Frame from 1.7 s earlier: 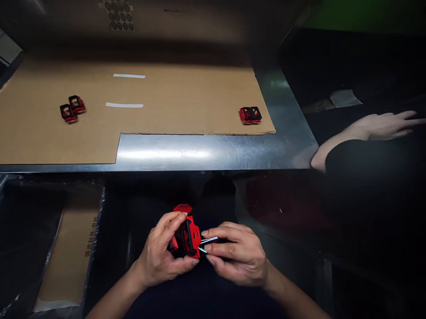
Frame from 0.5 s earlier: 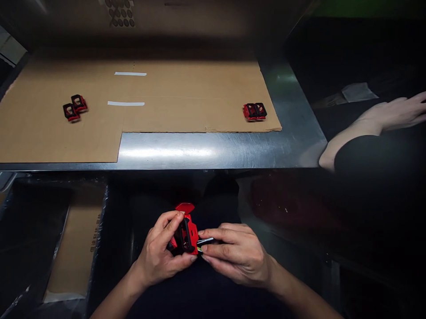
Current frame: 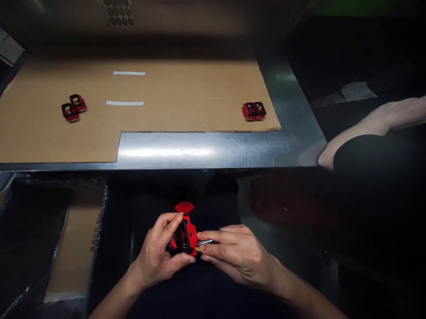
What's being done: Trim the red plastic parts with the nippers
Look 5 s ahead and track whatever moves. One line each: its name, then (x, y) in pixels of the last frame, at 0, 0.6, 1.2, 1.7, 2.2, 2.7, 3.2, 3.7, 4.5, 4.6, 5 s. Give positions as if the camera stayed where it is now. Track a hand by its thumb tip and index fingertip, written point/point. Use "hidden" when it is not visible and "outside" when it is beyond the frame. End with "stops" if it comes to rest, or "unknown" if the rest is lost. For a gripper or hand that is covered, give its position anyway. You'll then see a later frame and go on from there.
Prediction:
small metal nippers: (204, 244) (203, 246) (205, 173) (203, 137) stops
red and black plastic frame: (187, 237) (185, 237) (166, 234) (169, 237) (175, 234) (171, 235) (172, 233) (175, 222) (134, 212) (98, 201) hidden
red and black plastic frame: (173, 244) (171, 242) (154, 243) (156, 246) (163, 241) (158, 243) (160, 241) (159, 239) (120, 225) (90, 213) hidden
left hand: (192, 254)/(184, 213) (193, 254)/(182, 211) (177, 250)/(158, 217) (180, 255)/(158, 222) (185, 253)/(164, 219) (182, 258)/(158, 212) (185, 251)/(160, 211) (176, 248)/(161, 210) (129, 223)/(126, 206) (104, 207)/(101, 200) unknown
right hand: (206, 254)/(201, 250) (206, 254)/(201, 253) (208, 181)/(208, 173) (206, 146)/(208, 139) (191, 243)/(179, 232) (187, 257)/(174, 249) (184, 249)/(175, 234) (188, 228)/(181, 219) (160, 217)/(158, 209) (162, 208)/(163, 204) (178, 195)/(181, 195)

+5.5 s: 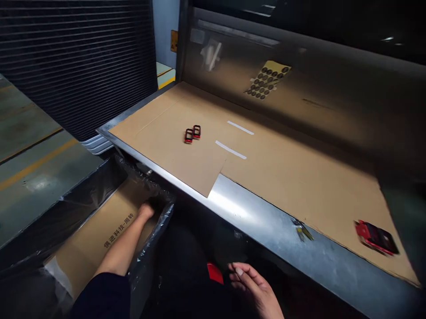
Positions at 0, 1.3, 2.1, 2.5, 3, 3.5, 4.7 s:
left hand: (159, 201)/(156, 199) outside/(268, 287) outside/(291, 318) outside/(277, 314) (252, 308)/(248, 308) outside/(260, 298) outside
right hand: (235, 266)/(231, 266) outside outside outside outside outside outside

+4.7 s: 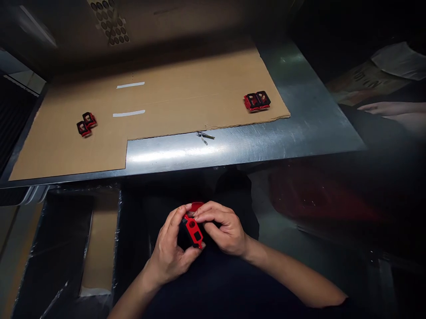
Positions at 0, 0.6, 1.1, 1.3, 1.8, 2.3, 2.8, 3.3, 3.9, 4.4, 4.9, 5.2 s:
red and black plastic frame: (192, 231) (195, 230) (197, 229) (198, 232) (194, 236) (189, 238) (189, 236) (191, 233) (189, 230) (186, 225) (178, 222) (174, 219)
left hand: (199, 239)/(185, 206) (198, 236)/(174, 215) (193, 232)/(174, 233) (194, 235)/(173, 230) (199, 241)/(171, 219) (202, 256)/(166, 210) (195, 246)/(183, 218) (198, 247)/(181, 208) (194, 241)/(185, 207) (197, 244)/(183, 203) (186, 233)/(177, 203) (181, 231)/(165, 203)
right hand: (205, 220)/(195, 223) (195, 244)/(192, 219) (199, 238)/(193, 225) (202, 237)/(193, 225) (199, 229)/(186, 228) (196, 235)/(186, 237) (198, 254)/(186, 226) (204, 239)/(185, 227) (198, 231)/(185, 229) (188, 229)/(184, 226) (186, 225)/(180, 226) (193, 185)/(185, 183)

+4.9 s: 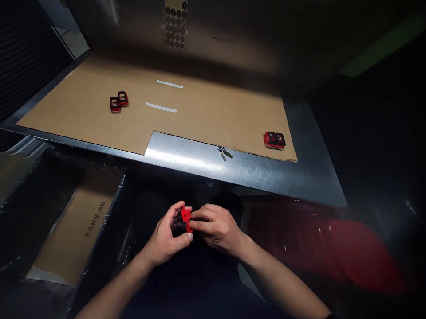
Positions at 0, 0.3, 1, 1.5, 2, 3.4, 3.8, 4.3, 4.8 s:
small metal nippers: (225, 152) (225, 152) (231, 154) (215, 239) (218, 246) (217, 247) (231, 200) (232, 157) (238, 155)
red and black plastic frame: (184, 221) (181, 217) (190, 221) (199, 235) (202, 238) (201, 238) (188, 227) stops
left hand: (191, 233)/(185, 203) (184, 230)/(176, 199) (193, 237)/(187, 199) (193, 250)/(199, 211) (194, 253)/(203, 215) (196, 253)/(203, 216) (194, 246)/(185, 207) (188, 248)/(177, 209) (189, 246)/(177, 215)
right hand: (193, 226)/(186, 225) (210, 190)/(204, 186) (229, 154)/(234, 153) (223, 245)/(219, 239) (216, 255)/(213, 252) (216, 258)/(212, 254) (233, 212)/(234, 207) (230, 161)/(231, 159) (216, 204)/(213, 199)

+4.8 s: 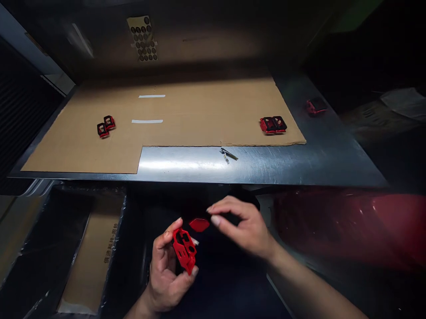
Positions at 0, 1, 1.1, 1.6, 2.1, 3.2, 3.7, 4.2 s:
red and black plastic frame: (185, 250) (195, 259) (196, 260) (195, 258) (194, 257) (194, 256) (196, 258) (196, 261)
left hand: (194, 269)/(173, 236) (195, 270)/(184, 251) (196, 270)/(184, 249) (194, 267)/(185, 251) (193, 265)/(183, 248) (195, 268)/(182, 240) (196, 268)/(186, 242) (197, 271)/(186, 244)
right hand: (215, 215)/(210, 209) (202, 251)/(193, 258) (203, 252)/(193, 257) (197, 250)/(191, 254) (199, 250)/(191, 253) (204, 251)/(191, 251) (206, 254)/(194, 257) (206, 255)/(193, 257)

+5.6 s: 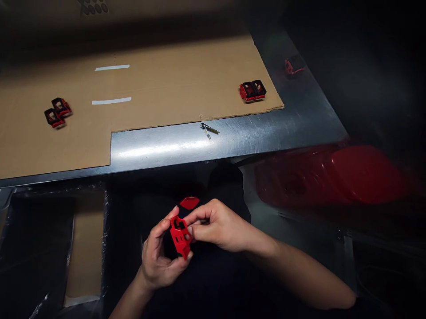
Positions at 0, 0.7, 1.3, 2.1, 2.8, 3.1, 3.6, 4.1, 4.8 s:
red and black plastic frame: (180, 237) (182, 237) (183, 239) (180, 238) (188, 241) (181, 239) (176, 231) (176, 230) (176, 222)
left hand: (187, 252)/(167, 219) (189, 252)/(168, 220) (188, 250)/(170, 223) (190, 257)/(169, 221) (195, 249)/(182, 230) (192, 256)/(168, 224) (188, 250)/(161, 212) (189, 250)/(165, 210) (183, 247)/(164, 207)
right hand: (188, 234)/(177, 233) (191, 230)/(179, 233) (192, 232)/(179, 233) (186, 226)/(181, 227) (187, 229)/(185, 232) (185, 229)/(180, 229) (188, 265)/(181, 253) (186, 252)/(176, 239) (186, 241)/(180, 227)

